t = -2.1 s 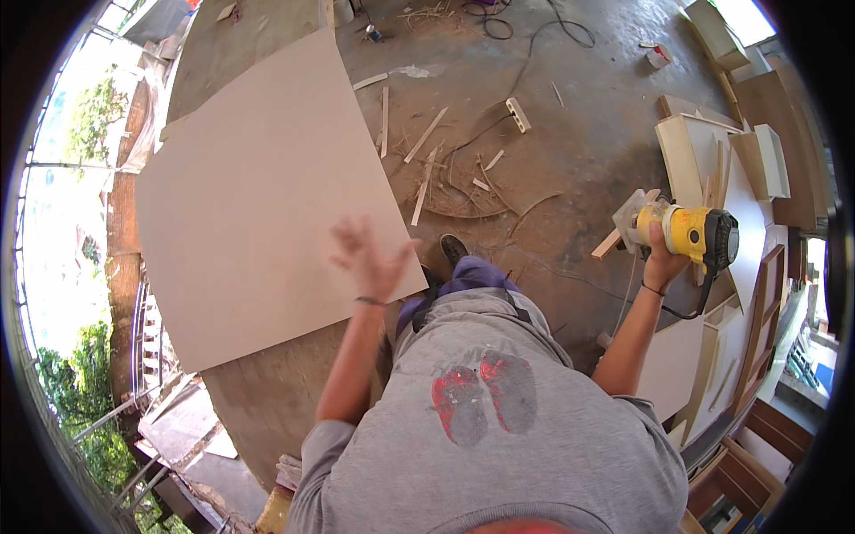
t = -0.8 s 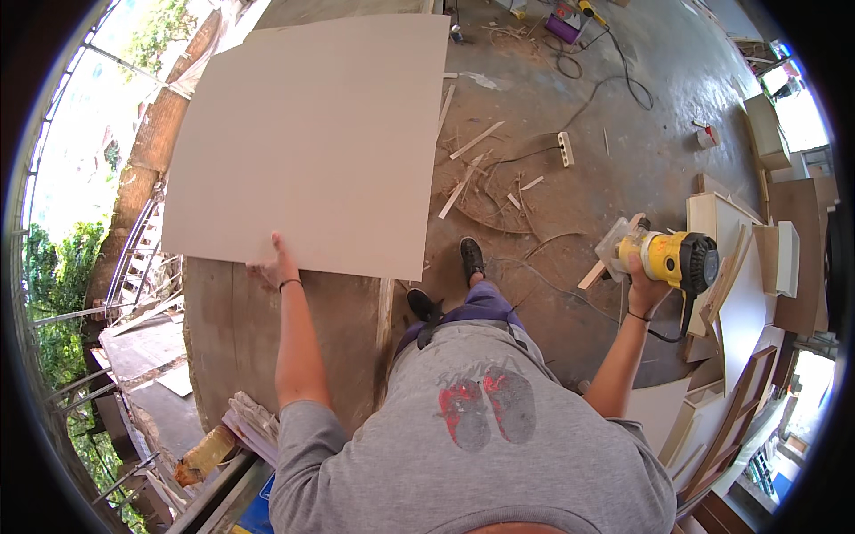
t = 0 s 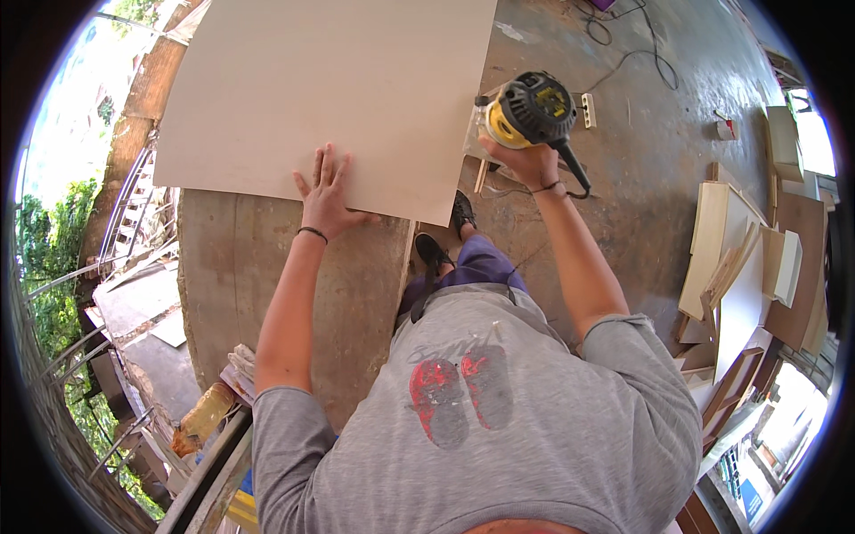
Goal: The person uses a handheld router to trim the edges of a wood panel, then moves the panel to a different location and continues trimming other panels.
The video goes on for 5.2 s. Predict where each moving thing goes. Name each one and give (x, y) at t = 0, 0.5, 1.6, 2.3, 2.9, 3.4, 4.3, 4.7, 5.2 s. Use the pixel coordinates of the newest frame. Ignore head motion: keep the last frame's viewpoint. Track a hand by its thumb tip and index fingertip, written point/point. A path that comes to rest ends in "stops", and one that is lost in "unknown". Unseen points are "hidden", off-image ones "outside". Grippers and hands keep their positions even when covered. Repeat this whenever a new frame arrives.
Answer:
yellow and black handheld router: (522, 115) (501, 102) (473, 132) (464, 164) (462, 168) (469, 131) (475, 72) (479, 41) (480, 11)
right hand: (481, 146)/(492, 125) (464, 131)/(476, 108) (436, 171)/(447, 150) (426, 200)/(434, 176) (429, 201)/(437, 177) (433, 169)/(442, 143) (443, 109)/(454, 85) (449, 76)/(459, 53) (454, 41)/(466, 19)

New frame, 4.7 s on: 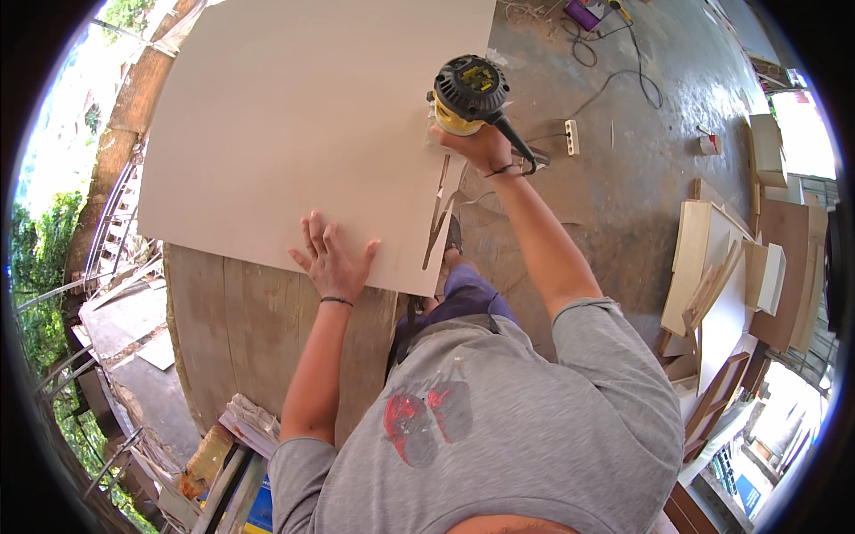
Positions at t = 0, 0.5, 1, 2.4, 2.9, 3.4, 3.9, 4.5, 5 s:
yellow and black handheld router: (466, 95) (468, 57) (475, 24) outside outside outside (649, 39) (552, 226) (484, 241)
long beige offcut strip: hidden hidden (459, 115) (459, 115) (459, 115) (459, 115) (541, 164) hidden hidden
left hand: (373, 243)/(333, 225) (369, 254)/(331, 234) (367, 261)/(329, 240) (365, 278)/(324, 256) (367, 276)/(325, 257) (403, 205)/(368, 189) (534, 190)/(524, 194) (362, 236)/(332, 210) (381, 277)/(360, 220)
right hand: (434, 135)/(445, 107) (439, 94)/(453, 66) (450, 55)/(462, 37) outside outside outside (604, 41)/(634, 24) (501, 236)/(523, 195) (436, 271)/(443, 243)

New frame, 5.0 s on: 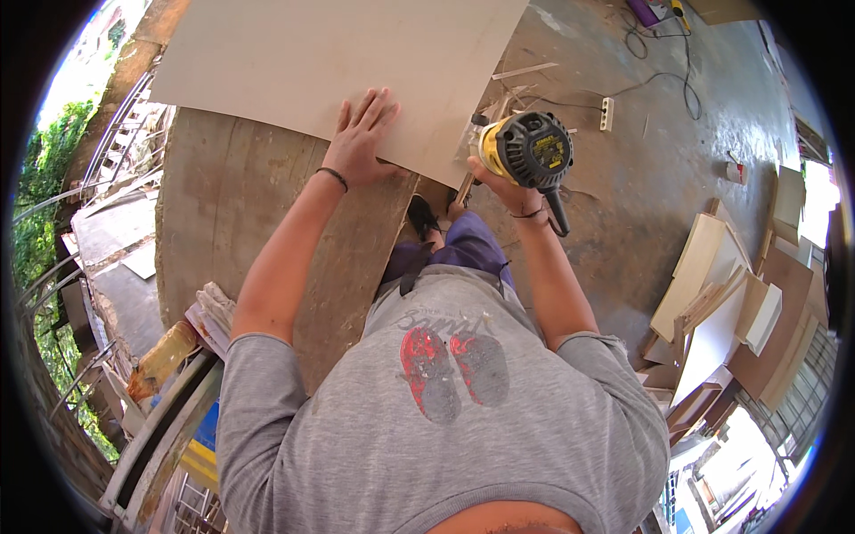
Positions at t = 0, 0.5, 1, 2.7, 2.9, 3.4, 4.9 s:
yellow and black handheld router: (522, 148) (521, 145) (521, 146) (549, 142) (555, 146) (560, 136) (629, 224)
right hand: (465, 168)/(480, 141) (462, 167)/(480, 141) (464, 167)/(485, 137) (501, 156)/(542, 120) (501, 156)/(548, 122) (514, 143)/(556, 113) (585, 210)/(626, 199)

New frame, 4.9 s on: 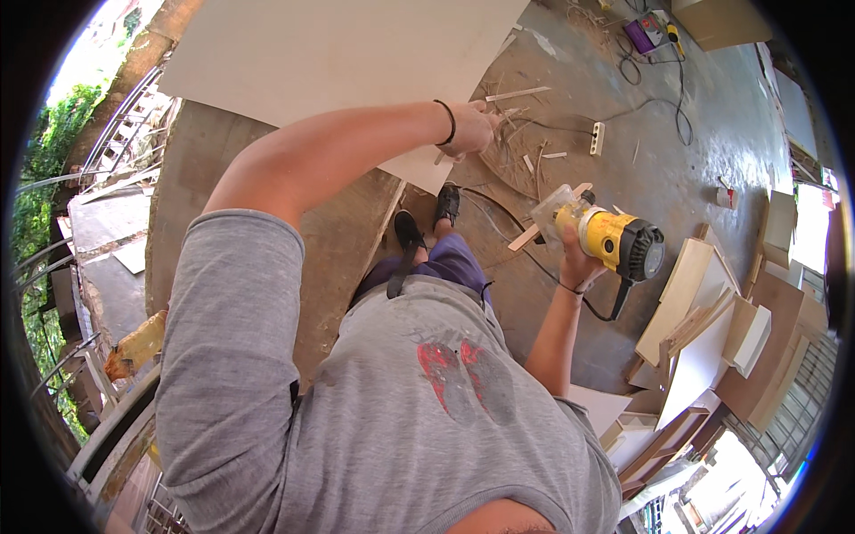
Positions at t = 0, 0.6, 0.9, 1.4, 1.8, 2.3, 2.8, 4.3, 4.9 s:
yellow and black handheld router: (609, 238) (607, 241) (609, 245) (603, 239) (522, 173) (501, 165) (490, 156) (470, 174) (517, 134)
left hand: (456, 158)/(459, 152) (454, 149)/(461, 148) (459, 148)/(461, 145) (480, 111)/(489, 89) (378, 174)/(370, 105) (391, 171)/(383, 107) (390, 169)/(386, 106) (398, 165)/(388, 104) (391, 168)/(385, 105)
right hand: (566, 223)/(607, 214) (566, 227)/(611, 219) (568, 229)/(614, 223) (560, 225)/(602, 215) (471, 187)/(491, 160) (445, 185)/(467, 154) (436, 178)/(456, 148) (418, 194)/(436, 169) (458, 157)/(476, 136)

